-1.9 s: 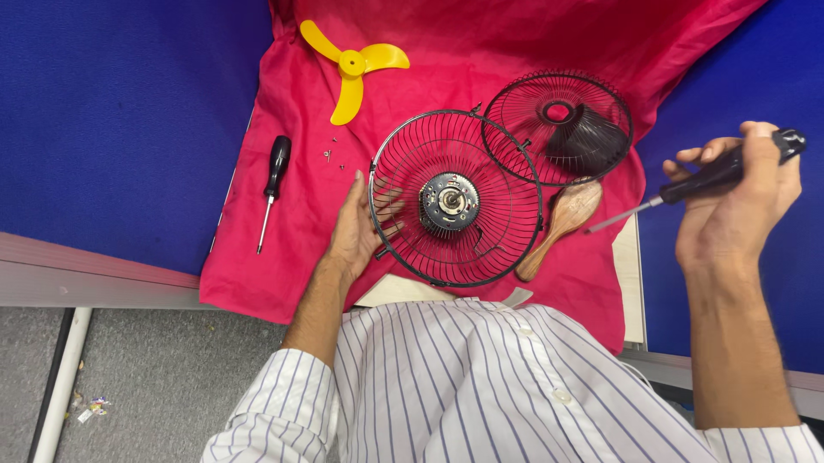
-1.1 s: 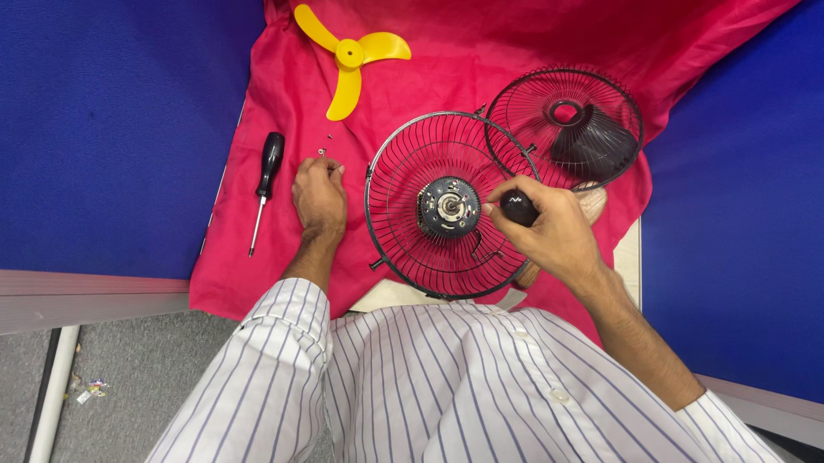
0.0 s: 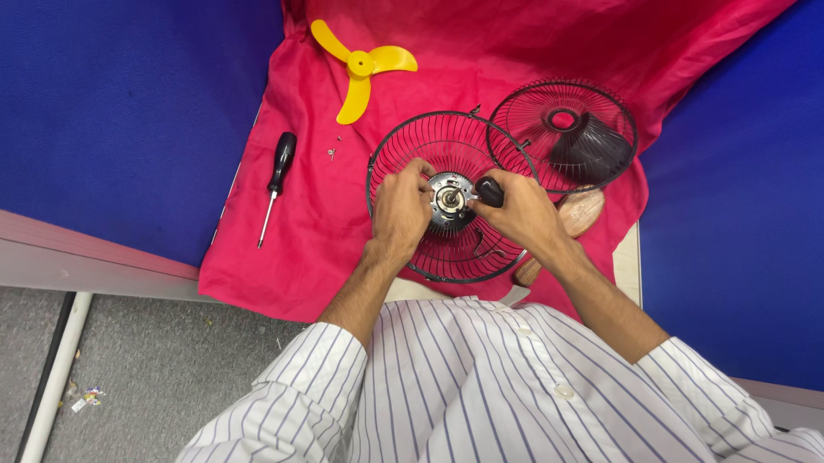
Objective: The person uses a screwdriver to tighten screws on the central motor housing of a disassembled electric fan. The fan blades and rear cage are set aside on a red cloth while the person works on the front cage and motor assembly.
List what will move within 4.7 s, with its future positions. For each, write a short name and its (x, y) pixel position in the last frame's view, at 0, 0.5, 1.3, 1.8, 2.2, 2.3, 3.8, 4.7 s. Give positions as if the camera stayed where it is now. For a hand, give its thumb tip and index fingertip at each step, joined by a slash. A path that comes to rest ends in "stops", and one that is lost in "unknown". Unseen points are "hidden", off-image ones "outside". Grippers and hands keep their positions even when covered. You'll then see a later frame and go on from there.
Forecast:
black-handled screwdriver: (489, 193) (511, 169) (560, 214) (558, 211) (557, 213) (557, 213) (558, 209) (609, 106)
left hand: (428, 194)/(432, 175) (431, 181)/(433, 161) (398, 184)/(399, 171) (410, 206)/(410, 193) (400, 199)/(399, 189) (383, 187)/(373, 179) (437, 161)/(437, 145) (360, 201)/(373, 189)
right hand: (471, 206)/(484, 195) (490, 181)/(504, 159) (530, 208)/(529, 192) (530, 208)/(533, 193) (531, 211)/(533, 195) (531, 210)/(533, 196) (528, 206)/(531, 194) (616, 85)/(632, 60)

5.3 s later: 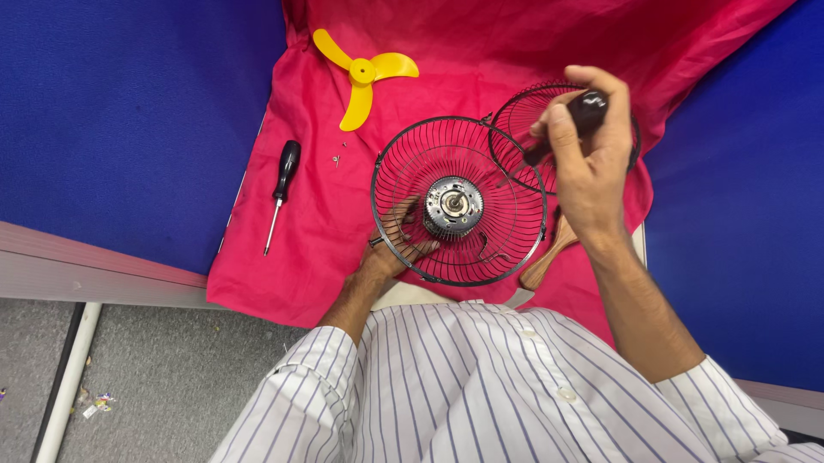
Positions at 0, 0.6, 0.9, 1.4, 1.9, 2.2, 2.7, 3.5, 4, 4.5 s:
black-handled screwdriver: (543, 148) (471, 171) (474, 173) (473, 174) (478, 171) (477, 171) (478, 172) (485, 176) (500, 174) (488, 170)
left hand: (437, 248)/(414, 195) (459, 248)/(434, 185) (462, 240)/(432, 186) (463, 243)/(435, 191) (461, 241)/(431, 185) (461, 243)/(434, 186) stops
right hand: (547, 109)/(563, 75) (457, 199)/(462, 172) (459, 199)/(470, 175) (458, 200)/(471, 186) (459, 196)/(473, 184) (459, 197)/(474, 187) (458, 198)/(472, 184) (465, 200)/(475, 185) (475, 191)/(482, 170) (467, 185)/(470, 162)

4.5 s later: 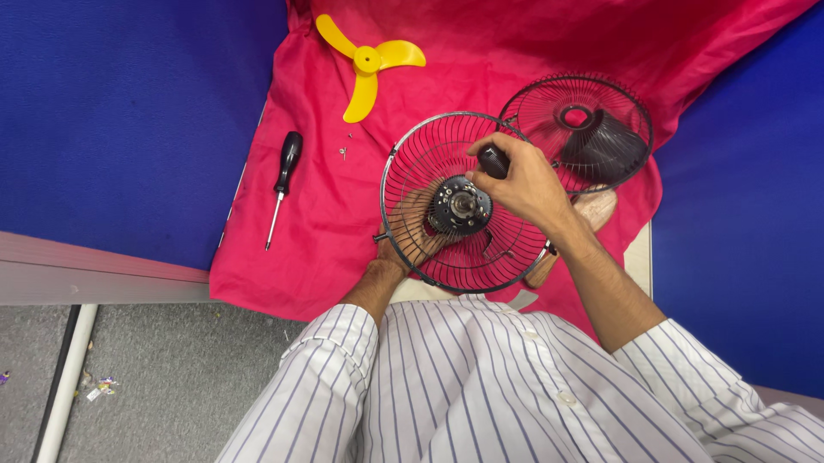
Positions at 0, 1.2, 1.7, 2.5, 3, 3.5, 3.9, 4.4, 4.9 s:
black-handled screwdriver: (494, 162) (453, 169) (453, 179) (453, 180) (450, 185) (446, 183) (441, 186) (447, 183) (516, 144)
right hand: (471, 177)/(475, 152) (447, 193)/(447, 166) (452, 207)/(448, 185) (450, 199)/(445, 179) (450, 208)/(440, 190) (446, 202)/(436, 184) (447, 209)/(434, 184) (441, 206)/(436, 180) (531, 94)/(552, 88)

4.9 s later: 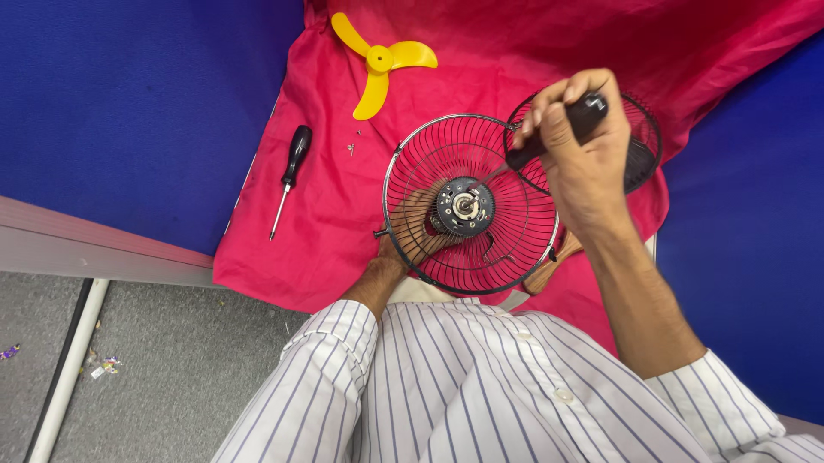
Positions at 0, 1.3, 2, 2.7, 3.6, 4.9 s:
black-handled screwdriver: (530, 150) (491, 168) (495, 167) (504, 164) stops
right hand: (549, 103)/(570, 99) (471, 181)/(489, 120) (470, 180)/(485, 128) (481, 174)/(504, 120) (503, 171)/(532, 110) (482, 166)/(503, 112)

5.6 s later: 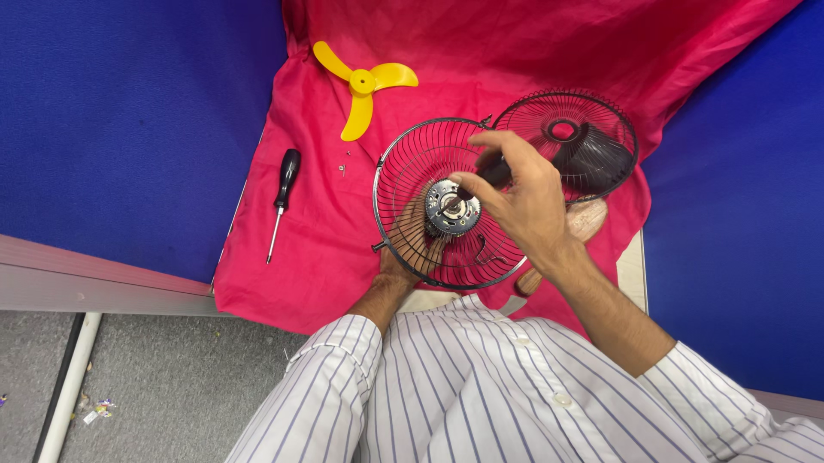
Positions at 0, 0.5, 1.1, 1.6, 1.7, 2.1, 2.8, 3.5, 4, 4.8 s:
right hand: (463, 183)/(475, 136) (467, 178)/(474, 116) (458, 176)/(469, 117) (464, 182)/(465, 127) (459, 181)/(470, 125) (461, 173)/(471, 118) (463, 178)/(475, 117) (460, 180)/(461, 121) (455, 186)/(468, 133) (468, 178)/(472, 114)

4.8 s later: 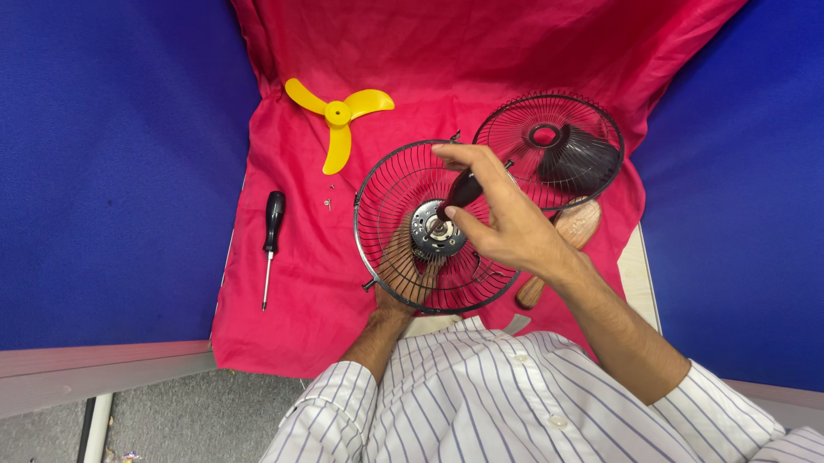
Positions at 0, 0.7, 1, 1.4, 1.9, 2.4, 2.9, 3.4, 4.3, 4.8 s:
black-handled screwdriver: (461, 194) (466, 193) (454, 198) (455, 198) (463, 202) (467, 196) (474, 200) (477, 201) (495, 207) (494, 213)
left hand: (447, 255)/(410, 211) (447, 255)/(414, 212) (444, 256)/(411, 212) (445, 257)/(411, 214) (447, 254)/(418, 213) (447, 254)/(416, 214) (429, 268)/(402, 229) (335, 260)/(322, 237) (422, 252)/(417, 240) (415, 248)/(410, 244)
right hand: (444, 214)/(436, 152) (444, 216)/(440, 151) (432, 222)/(423, 166) (439, 220)/(430, 165) (437, 220)/(439, 169) (444, 209)/(449, 160) (450, 214)/(454, 168) (455, 212)/(459, 167) (480, 210)/(492, 167) (480, 217)/(493, 176)

